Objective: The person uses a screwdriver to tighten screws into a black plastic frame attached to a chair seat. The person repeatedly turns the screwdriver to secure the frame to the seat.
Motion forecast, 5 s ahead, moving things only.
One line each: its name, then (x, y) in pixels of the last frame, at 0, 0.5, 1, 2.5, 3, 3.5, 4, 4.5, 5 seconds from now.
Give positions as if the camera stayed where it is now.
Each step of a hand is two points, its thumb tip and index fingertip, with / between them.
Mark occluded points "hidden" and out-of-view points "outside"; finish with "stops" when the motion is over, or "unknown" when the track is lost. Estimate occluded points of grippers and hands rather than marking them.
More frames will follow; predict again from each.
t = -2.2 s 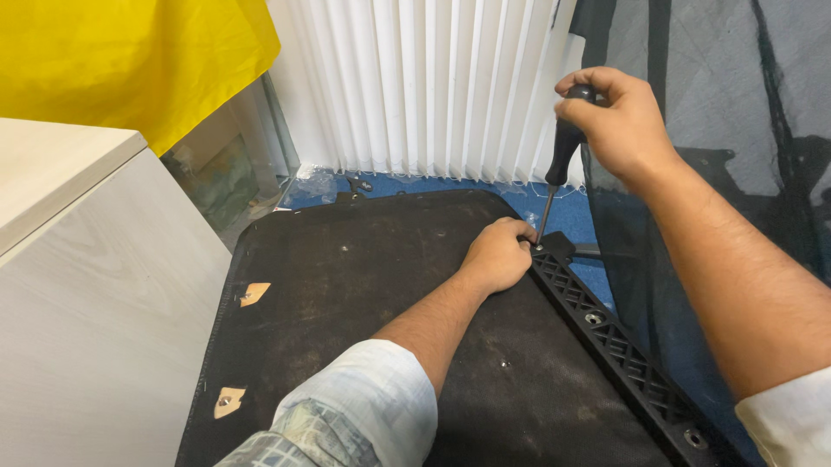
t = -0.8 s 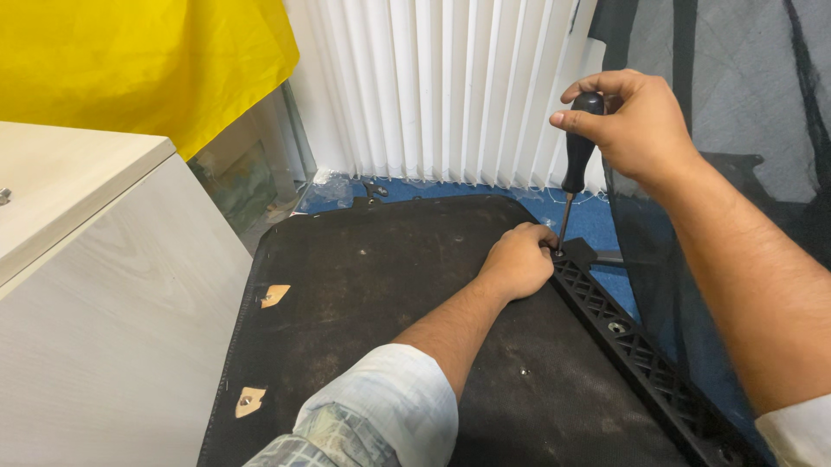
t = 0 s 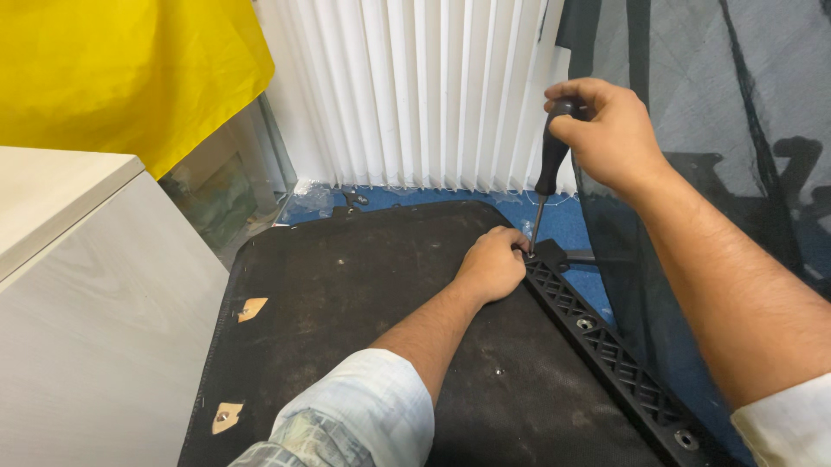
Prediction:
black-handled screwdriver: (549, 171) (541, 175) (544, 175) (568, 190) (567, 190) (572, 187) stops
left hand: (516, 253)/(526, 248) (514, 253)/(525, 248) (516, 252)/(526, 247) (553, 265)/(564, 260) stops
right hand: (553, 127)/(551, 99) (537, 128)/(536, 102) (534, 130)/(539, 109) (554, 139)/(552, 123) (559, 134)/(545, 127) (569, 131)/(560, 119) (564, 137)/(564, 115) (563, 139)/(567, 123) (554, 139)/(562, 129)

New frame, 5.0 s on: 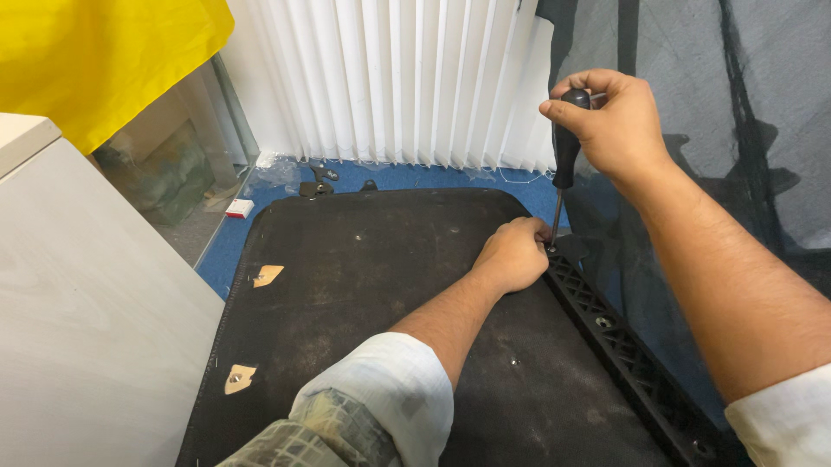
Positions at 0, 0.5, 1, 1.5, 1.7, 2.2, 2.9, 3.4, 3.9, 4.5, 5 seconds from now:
right hand: (547, 109)/(555, 98) (563, 101)/(563, 96) (572, 103)/(563, 91) (576, 108)/(571, 80) (568, 110)/(571, 92) (570, 108)/(565, 91) (556, 111)/(562, 93) (554, 110)/(556, 100) (570, 105)/(557, 97) (576, 106)/(564, 93) (567, 113)/(561, 88)

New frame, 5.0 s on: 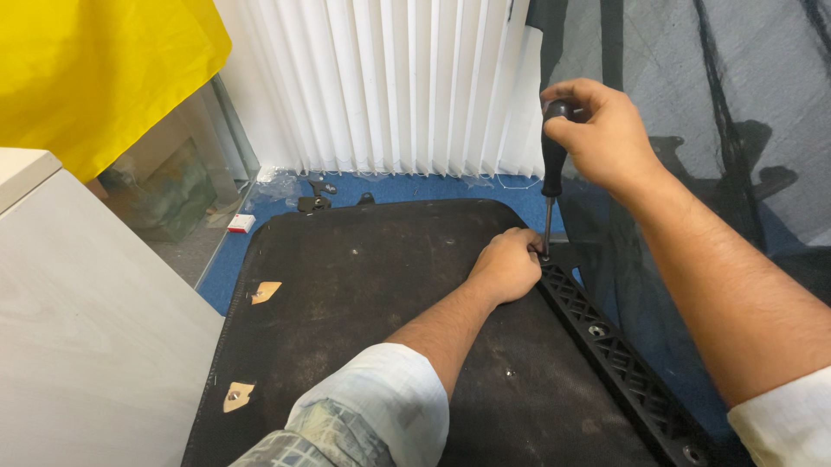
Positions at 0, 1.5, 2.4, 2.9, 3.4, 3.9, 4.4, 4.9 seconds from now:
right hand: (549, 126)/(543, 102) (531, 133)/(542, 115) (557, 117)/(540, 105) (547, 129)/(542, 102) (550, 131)/(546, 103) (541, 133)/(544, 113) (531, 126)/(543, 108) (532, 126)/(540, 110)

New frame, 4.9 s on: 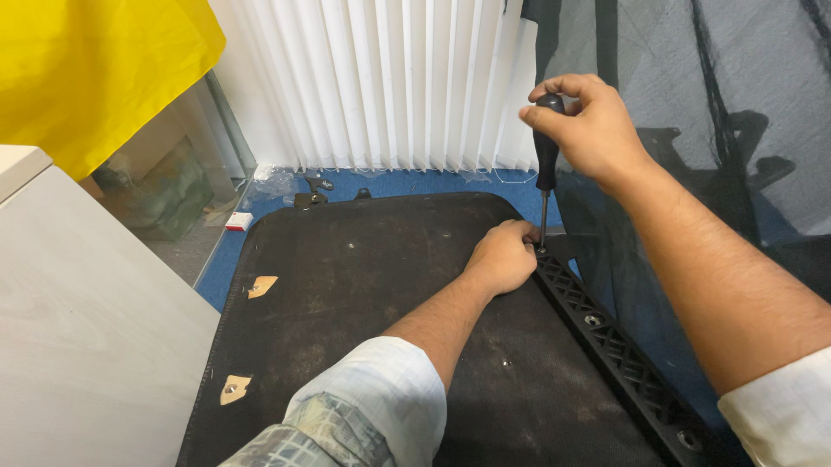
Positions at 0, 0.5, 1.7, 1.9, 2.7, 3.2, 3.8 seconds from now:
left hand: (526, 245)/(536, 238) (526, 247)/(539, 231) (562, 176)/(563, 169) (573, 183)/(559, 170) (576, 186)/(550, 171) (568, 191)/(552, 173) (564, 203)/(550, 184)
right hand: (527, 117)/(535, 101) (541, 112)/(547, 96) (553, 114)/(551, 95) (549, 118)/(566, 87) (565, 117)/(552, 98) (560, 113)/(558, 90) (557, 112)/(561, 89)

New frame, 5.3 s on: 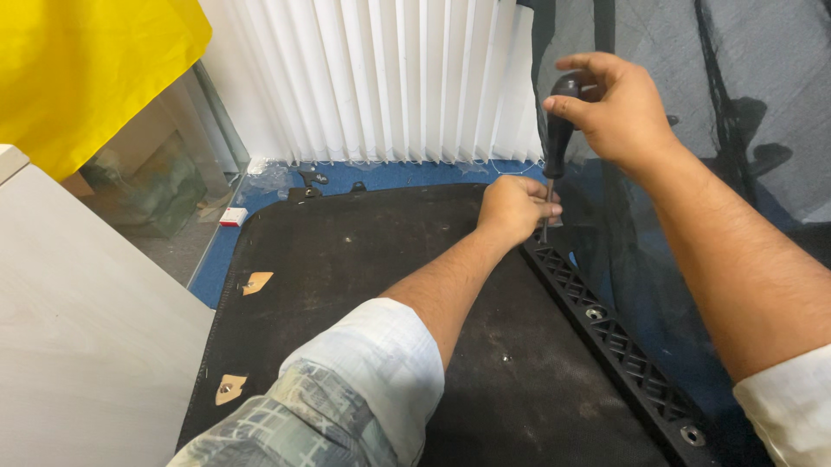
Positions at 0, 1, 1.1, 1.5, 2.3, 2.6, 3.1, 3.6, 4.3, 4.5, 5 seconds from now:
left hand: (555, 209)/(556, 203) (526, 236)/(534, 236) (527, 235)/(535, 235) (532, 238)/(540, 235) (569, 178)/(566, 168) (578, 188)/(546, 181) (572, 178)/(561, 158) (565, 177)/(562, 161) (564, 179)/(550, 163) (566, 173)/(563, 160) (572, 168)/(566, 153)
right hand: (548, 108)/(560, 71) (565, 107)/(578, 66) (563, 108)/(572, 64) (552, 116)/(543, 70) (553, 105)/(558, 80) (548, 110)/(547, 85) (561, 102)/(555, 80) (566, 98)/(566, 66) (551, 107)/(550, 77) (558, 103)/(545, 78) (558, 98)/(544, 77)

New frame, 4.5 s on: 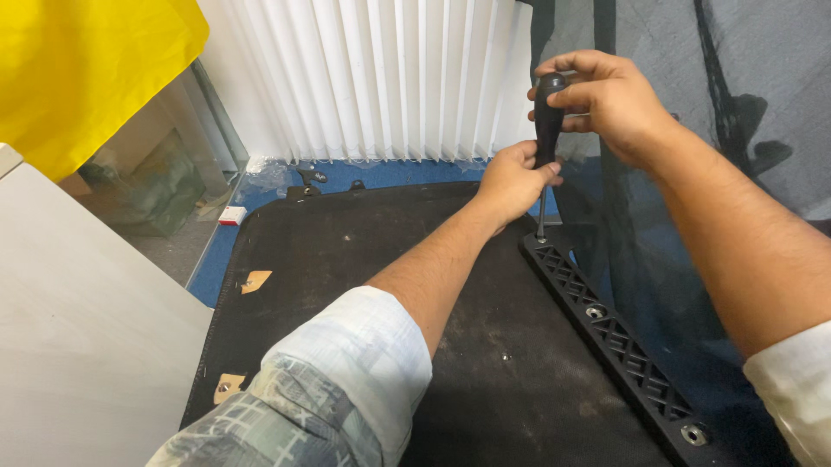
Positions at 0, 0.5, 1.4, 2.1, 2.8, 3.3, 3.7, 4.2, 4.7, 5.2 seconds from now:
left hand: (563, 167)/(559, 155) (568, 162)/(562, 147) (565, 191)/(549, 183) (558, 189)/(544, 189) (567, 169)/(556, 160) (557, 167)/(559, 156) (558, 181)/(540, 164) (555, 186)/(541, 176) (550, 188)/(545, 185) (548, 189)/(549, 178)
right hand: (553, 97)/(540, 71) (553, 91)/(539, 70) (542, 106)/(549, 70) (553, 96)/(539, 69) (544, 94)/(544, 74) (546, 91)/(539, 69) (543, 92)/(534, 74) (544, 101)/(539, 70) (542, 113)/(539, 68) (540, 109)/(541, 72)

